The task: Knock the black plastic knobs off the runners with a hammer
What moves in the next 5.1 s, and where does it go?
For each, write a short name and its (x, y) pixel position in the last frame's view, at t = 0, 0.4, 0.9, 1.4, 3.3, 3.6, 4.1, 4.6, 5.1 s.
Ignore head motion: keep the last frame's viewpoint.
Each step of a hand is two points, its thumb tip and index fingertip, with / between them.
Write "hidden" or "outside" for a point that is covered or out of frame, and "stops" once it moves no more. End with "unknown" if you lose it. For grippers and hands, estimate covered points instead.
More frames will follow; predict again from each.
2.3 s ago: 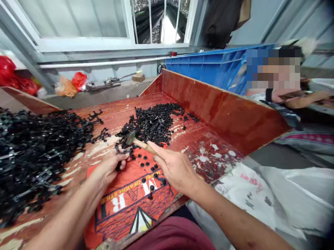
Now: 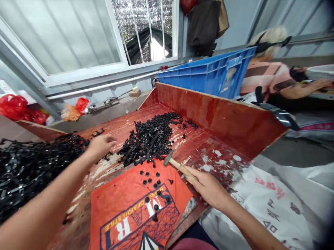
green-headed hammer with wooden handle: (183, 170) (185, 171) (184, 170) (184, 170) (180, 173) (153, 212) (141, 203) (113, 249) outside
black plastic runner with knobs: hidden hidden hidden hidden (104, 225) (106, 238) outside outside outside
left hand: (114, 143)/(113, 141) (129, 142)/(126, 143) (56, 185)/(56, 172) (31, 163)/(24, 157) (123, 233)/(106, 222) (114, 247)/(106, 225) outside outside outside

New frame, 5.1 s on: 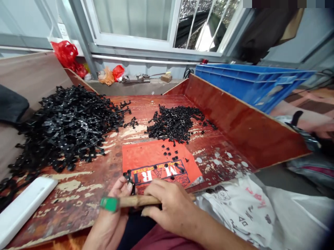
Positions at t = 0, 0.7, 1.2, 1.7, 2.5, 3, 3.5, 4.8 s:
green-headed hammer with wooden handle: (141, 201) (186, 184) (189, 176) (183, 172) (179, 170) (178, 169) (201, 164) (198, 168)
black plastic runner with knobs: (130, 182) (138, 179) (147, 171) (148, 173) (147, 173) (149, 170) (162, 169) (152, 172)
left hand: (136, 186)/(133, 183) (146, 171)/(141, 175) (156, 160)/(149, 170) (157, 162)/(150, 172) (154, 161)/(152, 170) (153, 161)/(152, 169) (166, 163)/(160, 173) (156, 164)/(149, 174)
right hand: (144, 212)/(146, 204) (184, 190)/(184, 196) (195, 180)/(184, 174) (188, 177)/(179, 164) (183, 173)/(175, 161) (180, 174)/(173, 160) (207, 171)/(200, 158) (203, 173)/(196, 162)

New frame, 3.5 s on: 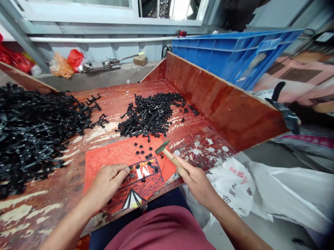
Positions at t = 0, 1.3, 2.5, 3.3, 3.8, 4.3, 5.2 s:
green-headed hammer with wooden handle: (174, 160) (172, 164) (164, 163) (146, 173) (145, 167) (146, 172) (143, 173)
black plastic runner with knobs: (126, 176) (116, 180) (118, 178) (117, 178) (117, 179) (116, 183) (114, 185)
left hand: (130, 168)/(124, 181) (121, 170)/(114, 183) (122, 169)/(118, 180) (121, 170)/(116, 183) (122, 171)/(118, 176) (120, 172)/(116, 178) (120, 169)/(117, 171)
right hand: (180, 167)/(173, 154) (178, 169)/(171, 157) (170, 170)/(163, 156) (148, 176)/(140, 164) (150, 171)/(142, 159) (148, 175)/(141, 161) (149, 175)/(141, 160)

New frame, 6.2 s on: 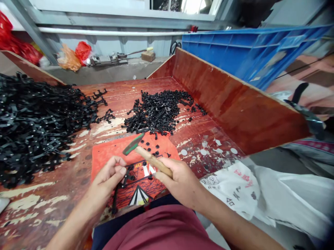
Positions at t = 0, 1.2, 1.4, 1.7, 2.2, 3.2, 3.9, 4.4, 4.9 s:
green-headed hammer with wooden handle: (157, 164) (145, 232) (141, 222) (142, 224) (174, 183) (169, 176) (154, 172) (156, 164) (155, 171)
black plastic runner with knobs: (120, 186) (128, 201) (130, 193) (115, 184) (119, 175) (119, 176) (121, 175) (122, 172) (124, 172)
left hand: (125, 167)/(123, 168) (126, 193)/(130, 195) (133, 190)/(131, 186) (124, 173)/(121, 177) (128, 165)/(124, 177) (127, 165)/(124, 176) (129, 167)/(127, 175) (127, 166)/(125, 179) (127, 167)/(123, 180)
right hand: (156, 172)/(152, 172) (133, 222)/(132, 221) (138, 213)/(134, 212) (140, 215)/(130, 207) (177, 189)/(166, 185) (173, 182)/(162, 177) (158, 177)/(150, 163) (163, 172)/(153, 156) (158, 175)/(150, 161)

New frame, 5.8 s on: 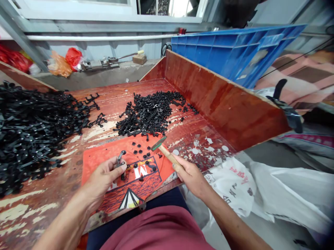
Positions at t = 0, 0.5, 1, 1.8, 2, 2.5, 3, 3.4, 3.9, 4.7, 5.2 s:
green-headed hammer with wooden handle: (171, 158) (171, 158) (164, 163) (156, 173) (160, 162) (158, 159) (134, 162) (128, 159) (153, 160) (158, 167) (147, 169)
black plastic runner with knobs: (120, 163) (126, 164) (126, 164) (125, 164) (126, 163) (123, 164) (87, 180) (75, 189) (114, 169) (118, 170) (118, 169)
left hand: (131, 165)/(126, 167) (136, 163)/(130, 163) (138, 162)/(130, 166) (134, 165)/(130, 165) (134, 164)/(130, 165) (131, 162)/(128, 161) (99, 176)/(93, 172) (88, 188)/(83, 181) (123, 168)/(117, 166) (126, 167)/(119, 166) (126, 167)/(119, 167)
right hand: (175, 163)/(168, 152) (174, 164)/(167, 155) (171, 169)/(163, 154) (163, 176)/(153, 162) (165, 171)/(156, 155) (167, 166)/(157, 150) (133, 164)/(135, 165) (128, 164)/(131, 164) (162, 166)/(150, 156) (165, 172)/(154, 161) (157, 177)/(146, 161)

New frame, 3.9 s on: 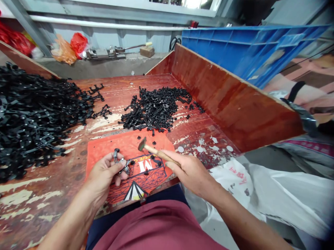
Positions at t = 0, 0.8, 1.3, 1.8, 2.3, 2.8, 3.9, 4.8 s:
green-headed hammer with wooden handle: (161, 155) (164, 163) (155, 163) (156, 165) (174, 143) (174, 149) (157, 137) (159, 135)
black plastic runner with knobs: (121, 162) (124, 162) (124, 162) (125, 163) (117, 145) (128, 132) stops
left hand: (131, 161)/(124, 159) (133, 160)/(125, 159) (133, 160)/(125, 160) (133, 162)/(125, 160) (127, 149)/(119, 143) (136, 133)/(129, 129) stops
right hand: (169, 161)/(158, 151) (172, 168)/(161, 157) (164, 172)/(154, 156) (161, 172)/(151, 157) (178, 152)/(169, 138) (179, 157)/(172, 148) (162, 142)/(155, 129) (161, 140)/(155, 127)

